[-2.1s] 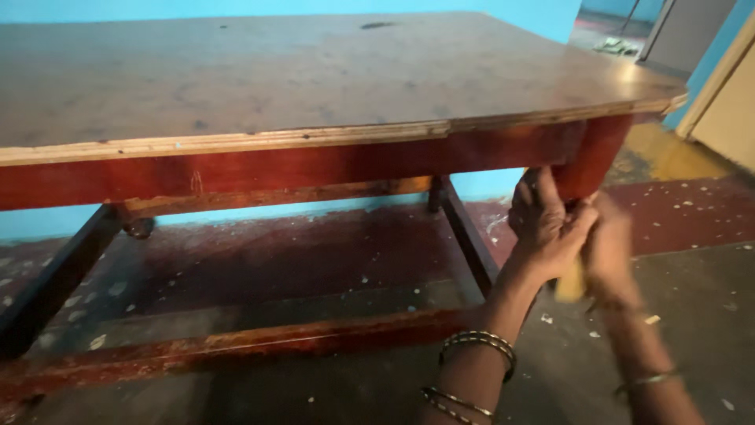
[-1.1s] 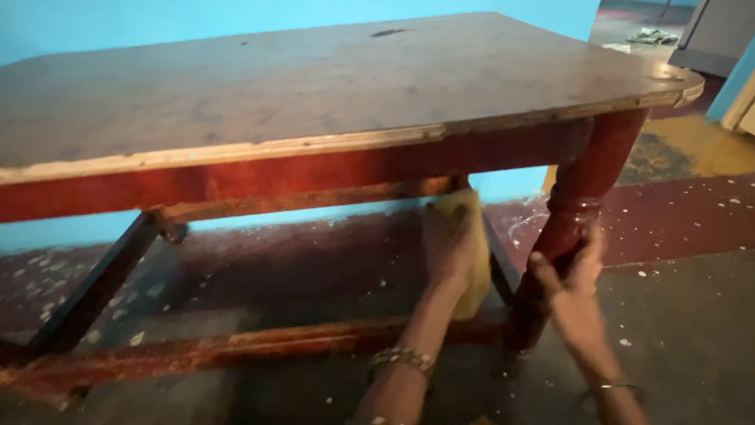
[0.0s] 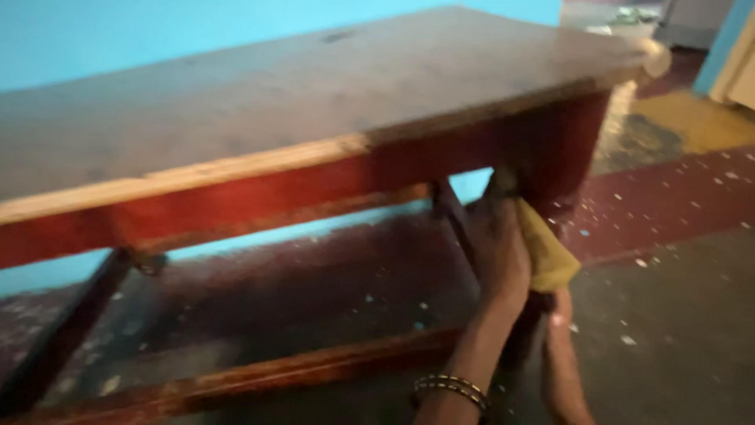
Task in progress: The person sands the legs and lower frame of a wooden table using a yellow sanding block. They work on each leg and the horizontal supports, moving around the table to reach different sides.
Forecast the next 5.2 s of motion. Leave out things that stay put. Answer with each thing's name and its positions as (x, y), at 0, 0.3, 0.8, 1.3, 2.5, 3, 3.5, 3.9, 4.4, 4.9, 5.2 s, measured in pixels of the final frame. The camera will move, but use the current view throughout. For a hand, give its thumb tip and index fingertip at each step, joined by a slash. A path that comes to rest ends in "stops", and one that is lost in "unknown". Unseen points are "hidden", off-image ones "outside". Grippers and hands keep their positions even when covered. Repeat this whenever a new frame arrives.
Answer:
yellow sanding sponge: (543, 248) (522, 294) (544, 235) (541, 273) (532, 267) (535, 321) (522, 339) (518, 283) (515, 321) (639, 271) (574, 298)
left hand: (509, 190)/(510, 169) (510, 250)/(506, 218) (525, 170)/(512, 167) (552, 277)/(514, 208) (519, 260)/(514, 215) (530, 305)/(505, 257) (508, 300)/(510, 268) (511, 277)/(506, 228) (530, 330)/(508, 283) (554, 255)/(509, 240) (584, 221)/(565, 208)
right hand: (558, 314)/(558, 279) (553, 314)/(557, 274) (546, 325)/(551, 286) (548, 337)/(564, 297) (578, 320)/(563, 298) (577, 322)/(557, 297) (579, 316)/(553, 295) (579, 321)/(553, 298) (538, 322)/(553, 292) (609, 276)/(663, 225) (565, 282)/(568, 254)

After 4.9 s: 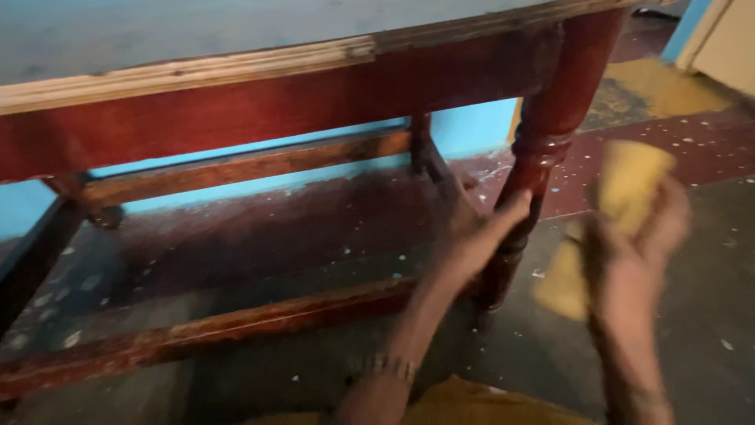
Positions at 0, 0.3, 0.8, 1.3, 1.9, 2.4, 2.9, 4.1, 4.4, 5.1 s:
yellow sanding sponge: (611, 218) (544, 248) (585, 186) (610, 130) (549, 216) (507, 301) (525, 300) (556, 96) (566, 91) (572, 111)
left hand: (533, 204)/(490, 190) (564, 171)/(546, 158) (558, 184)/(494, 123) (552, 180)/(490, 128) (551, 177)/(490, 129) (550, 180)/(505, 138) (556, 177)/(518, 146) (452, 127)/(439, 134) (438, 116)/(435, 124) (448, 109)/(448, 114)
right hand: (583, 223)/(638, 175) (537, 233)/(541, 207) (582, 131)/(567, 134) (652, 106)/(624, 92) (576, 172)/(558, 143) (526, 270)/(519, 262) (543, 261)/(535, 257) (519, 144)/(545, 86) (540, 138)/(538, 89) (547, 162)/(540, 123)

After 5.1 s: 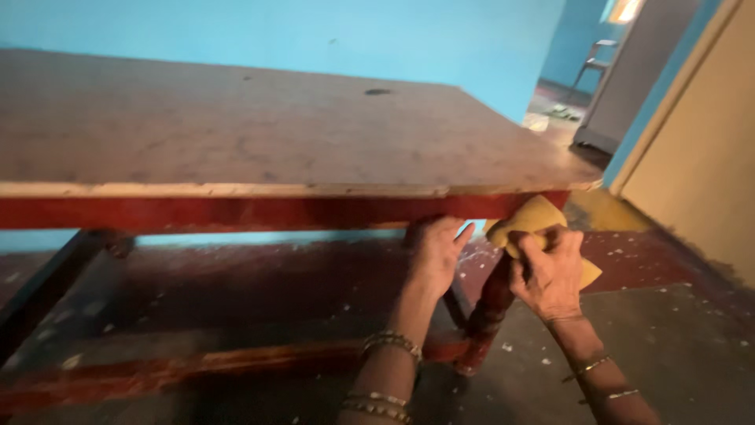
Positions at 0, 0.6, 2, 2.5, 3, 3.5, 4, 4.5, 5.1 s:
yellow sanding sponge: (538, 229) (551, 245) (461, 255) (419, 260) (477, 255) (449, 271) (495, 274) (489, 281) (471, 271)
left hand: (453, 213)/(454, 217) (512, 229)/(507, 218) (429, 208)/(431, 207) (406, 211)/(395, 208) (483, 208)/(485, 233) (443, 236)/(430, 236) (487, 219)/(477, 220) (487, 259)/(486, 249) (473, 232)/(466, 214)
right hand: (519, 261)/(516, 234) (563, 232)/(568, 215) (485, 223)/(478, 220) (427, 225)/(419, 225) (493, 219)/(492, 222) (457, 251)/(449, 240) (556, 232)/(560, 224) (554, 237)/(553, 229) (549, 243)/(547, 230)

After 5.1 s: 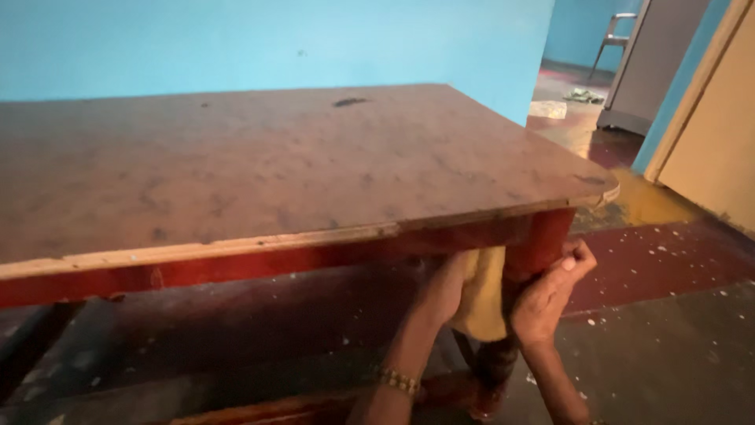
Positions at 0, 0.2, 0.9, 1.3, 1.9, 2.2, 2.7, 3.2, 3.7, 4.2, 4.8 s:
yellow sanding sponge: (481, 293) (495, 297) (488, 294) (488, 287) (485, 288) (501, 282) (471, 286) (497, 296) (597, 337) (565, 283) (578, 230)
left hand: (478, 249)/(470, 227) (499, 282)/(483, 236) (486, 271)/(487, 248) (478, 268)/(462, 245) (480, 274)/(480, 245) (488, 254)/(481, 232) (468, 284)/(467, 247) (490, 310)/(482, 275) (572, 374)/(575, 335) (579, 217)/(588, 146) (624, 156)/(583, 111)
right hand: (567, 260)/(565, 242) (566, 260)/(566, 242) (563, 264)/(566, 243) (563, 257)/(561, 239) (562, 258)/(559, 239) (562, 264)/(561, 243) (560, 259)/(556, 241) (560, 259)/(557, 239) (583, 307)/(621, 272) (579, 239)/(585, 220) (621, 190)/(605, 172)

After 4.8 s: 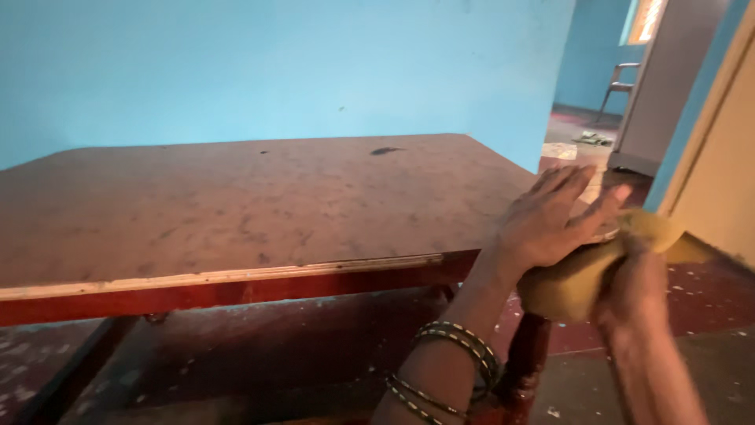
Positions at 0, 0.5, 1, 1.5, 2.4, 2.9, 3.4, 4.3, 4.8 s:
yellow sanding sponge: (590, 269) (595, 275) (536, 323) (640, 242) (586, 336) (607, 267) (579, 330) (635, 339) (591, 378)
left hand: (624, 207)/(589, 166) (636, 196)/(619, 148) (612, 163)/(613, 141) (633, 254)/(617, 208) (624, 262)/(627, 193) (622, 248)/(627, 188) (616, 259)/(632, 193) (610, 310)/(634, 268) (552, 368)/(573, 330)
right hand: (626, 234)/(611, 218) (643, 244)/(635, 223) (561, 278)/(556, 260) (599, 266)/(621, 241) (576, 272)/(568, 278) (630, 243)/(652, 222) (543, 354)/(535, 324) (546, 340)/(538, 305) (522, 371)/(525, 326)

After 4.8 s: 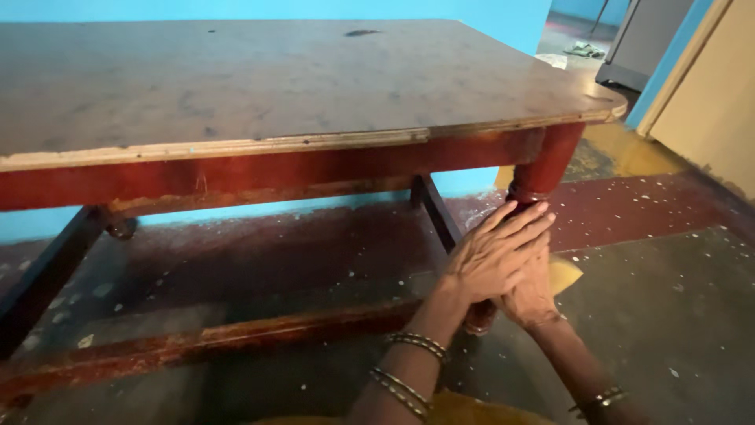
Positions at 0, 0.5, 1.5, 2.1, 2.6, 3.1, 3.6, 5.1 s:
yellow sanding sponge: (559, 274) (577, 167) (532, 268) (522, 277) (561, 231) (526, 282) (550, 221) (528, 153)
left hand: (525, 266)/(550, 230) (562, 198)/(511, 173) (573, 176)/(525, 167) (571, 180)/(523, 152) (571, 180)/(528, 149) (570, 182)/(516, 143) (559, 182)/(523, 140) (445, 176)/(447, 154)
right hand: (495, 272)/(502, 229) (562, 184)/(580, 167) (544, 200)/(526, 191) (543, 222)/(530, 216) (580, 189)/(563, 190) (548, 232)/(540, 239) (559, 201)/(578, 187) (514, 160)/(562, 141)

